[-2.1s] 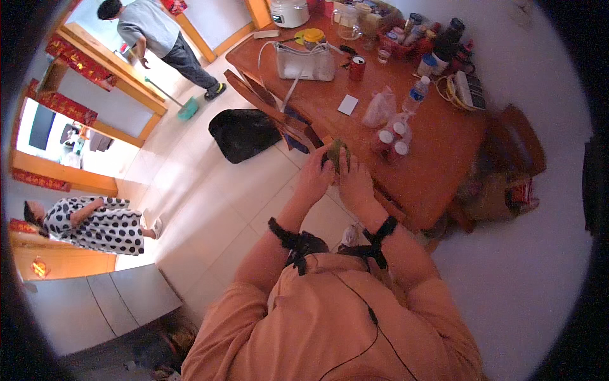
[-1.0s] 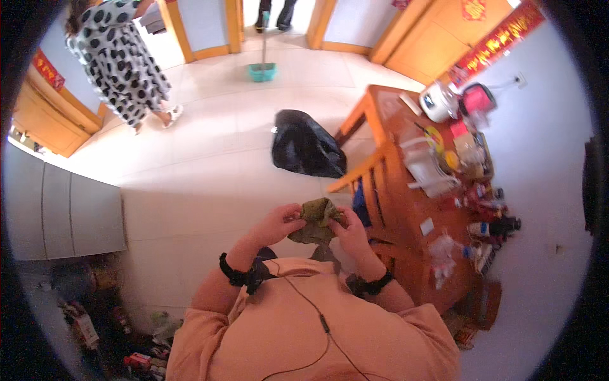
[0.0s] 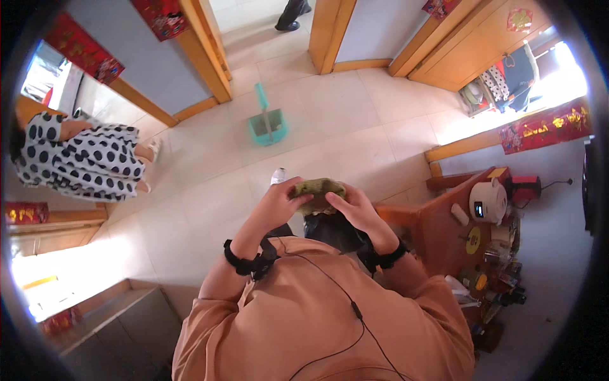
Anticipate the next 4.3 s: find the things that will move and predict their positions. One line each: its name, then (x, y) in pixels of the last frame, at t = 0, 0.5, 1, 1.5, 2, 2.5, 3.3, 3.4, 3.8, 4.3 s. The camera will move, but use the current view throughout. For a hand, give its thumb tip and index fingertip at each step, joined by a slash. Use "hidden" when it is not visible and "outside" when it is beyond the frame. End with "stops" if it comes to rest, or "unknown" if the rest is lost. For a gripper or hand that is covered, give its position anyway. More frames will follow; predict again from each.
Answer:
olive green cloth: (317, 193) (362, 61) (294, 2) outside outside outside outside outside outside outside
left hand: (308, 195)/(309, 188) (355, 51)/(359, 45) (287, 2)/(281, 2) outside outside outside outside outside outside outside
right hand: (329, 192)/(322, 187) (379, 72)/(376, 67) outside outside outside outside outside outside outside outside

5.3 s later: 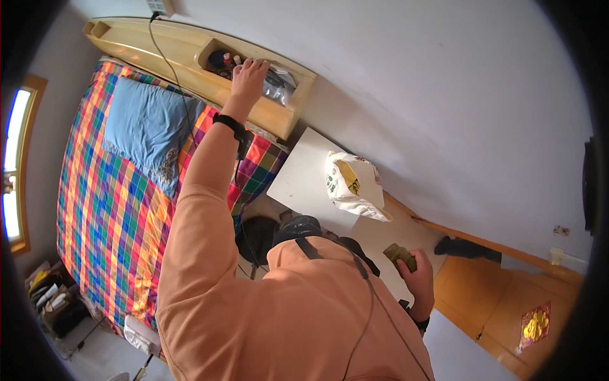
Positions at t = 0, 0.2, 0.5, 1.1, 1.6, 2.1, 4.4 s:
olive green cloth: (400, 256) (395, 259) (390, 247) (409, 249) (398, 234) (394, 236) (413, 247)
black sunglasses: (273, 74) (276, 75) (258, 93) (302, 176) (299, 182) stops
clear plastic bag: (277, 89) (277, 89) (277, 89) (277, 89) (277, 89) (276, 88) (308, 161)
left hand: (259, 71)/(268, 60) (258, 71)/(266, 64) (248, 96)/(248, 83) (299, 182)/(293, 177) (271, 92)/(267, 85) (276, 81)/(272, 79) (305, 166)/(290, 169)
right hand: (399, 260)/(410, 255) (394, 263)/(405, 258) (391, 250)/(401, 244) (409, 254)/(418, 246) (399, 239)/(408, 231) (395, 240)/(404, 233) (413, 252)/(421, 244)

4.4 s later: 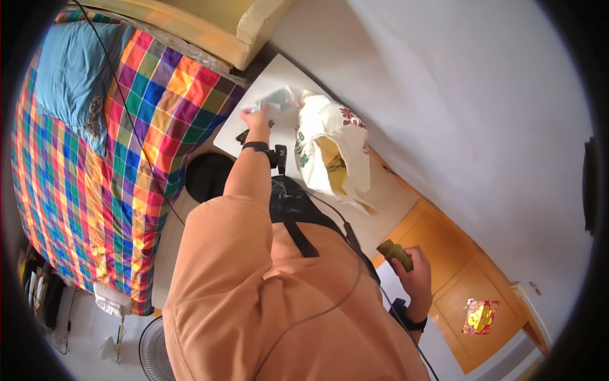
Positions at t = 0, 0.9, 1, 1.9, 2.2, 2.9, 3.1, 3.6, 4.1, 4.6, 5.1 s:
olive green cloth: (395, 253) (382, 235) (382, 236) (376, 243) (380, 245) (384, 260) (387, 262) (381, 258) (379, 251) (376, 233) (374, 237)
bunch of small bottles: hidden outside outside outside outside (277, 84) stops
left hand: (271, 104)/(251, 106) outside outside outside outside (279, 90)/(276, 80) (282, 88)/(279, 76) (278, 86)/(275, 66) (269, 95)/(256, 71) outside outside
right hand: (393, 260)/(404, 253) (382, 242)/(395, 234) (382, 243)/(395, 234) (376, 249)/(389, 243) (379, 251)/(391, 245) (381, 265)/(393, 259) (385, 268)/(395, 262) (380, 263)/(389, 256) (378, 257)/(389, 249) (375, 239)/(388, 231) (373, 243)/(387, 234)

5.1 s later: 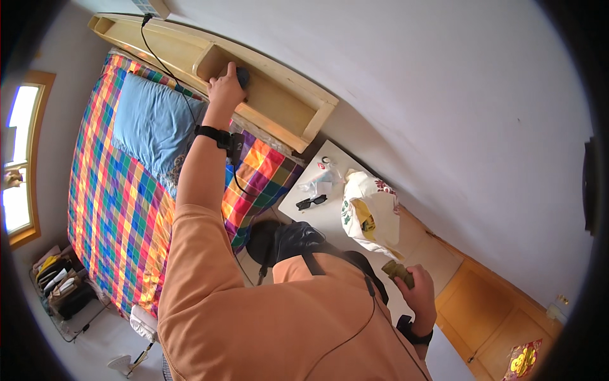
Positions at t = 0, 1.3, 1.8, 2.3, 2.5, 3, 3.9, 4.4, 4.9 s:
olive green cloth: (398, 273) (396, 277) (396, 279) (402, 268) (408, 263) (425, 275) (404, 259) (505, 169) (496, 161)
clear jar with blue lid: (241, 77) (260, 90) (249, 77) (284, 89) (324, 139) (314, 208) (332, 214) stops
thin dark tangled cord: hidden (265, 101) (259, 99) (301, 118) (350, 171) (324, 221) stops
left hand: (242, 89)/(233, 62) (260, 97)/(254, 72) (255, 88)/(239, 63) (294, 103)/(274, 68) (334, 155)/(312, 104) (323, 214)/(309, 196) (300, 192)/(300, 183) (268, 88)/(261, 83) (263, 85)/(258, 87)
right hand: (397, 278)/(408, 270) (395, 282)/(405, 275) (395, 284)/(405, 278) (402, 272)/(413, 266) (408, 267)/(417, 261) (424, 278)/(433, 273) (402, 264)/(415, 255) (498, 174)/(515, 174) (493, 158)/(511, 167)

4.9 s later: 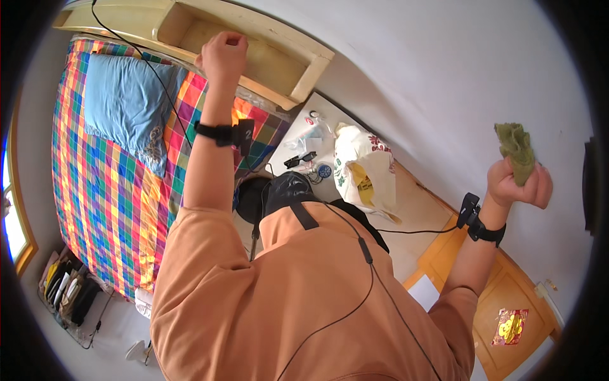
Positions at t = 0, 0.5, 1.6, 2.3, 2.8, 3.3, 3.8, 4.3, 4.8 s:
olive green cloth: (516, 150) (517, 150) (195, 35) (209, 25) (211, 23) (287, 54) (288, 59) (211, 34) (243, 62)
left hand: (242, 38)/(236, 40) (288, 115)/(291, 114) (197, 40)/(186, 35) (212, 34)/(213, 36) (212, 26)/(205, 27) (276, 53)/(275, 55) (276, 61)/(281, 59) (201, 31)/(201, 31) (228, 56)/(230, 57)
right hand: (513, 146)/(530, 161) (511, 148)/(531, 161) (559, 137)/(576, 130) (549, 132)/(574, 142) (550, 129)/(568, 134) (541, 119)/(557, 121) (539, 121)/(553, 125) (538, 128)/(550, 135) (538, 128)/(550, 138)

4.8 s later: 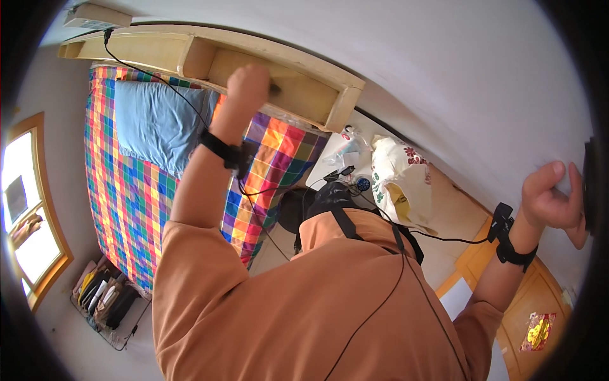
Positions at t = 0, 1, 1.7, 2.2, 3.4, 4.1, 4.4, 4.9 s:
olive green cloth: (272, 89) (322, 87) (329, 107) (329, 109) (223, 76) (296, 119) (397, 202) (488, 269)
left hand: (256, 85)/(258, 84) (317, 90)/(311, 76) (314, 103)/(327, 101) (322, 109)/(326, 101) (220, 67)/(227, 67) (266, 126)/(289, 89) (372, 207)/(401, 165) (476, 267)/(494, 240)
right hand: (561, 152)/(572, 160) (563, 150)/(578, 160) (561, 152)/(579, 162) (560, 154)/(578, 163) (562, 152)/(571, 164) (556, 140)/(564, 145) (544, 146)/(547, 139) (483, 291)/(513, 267)

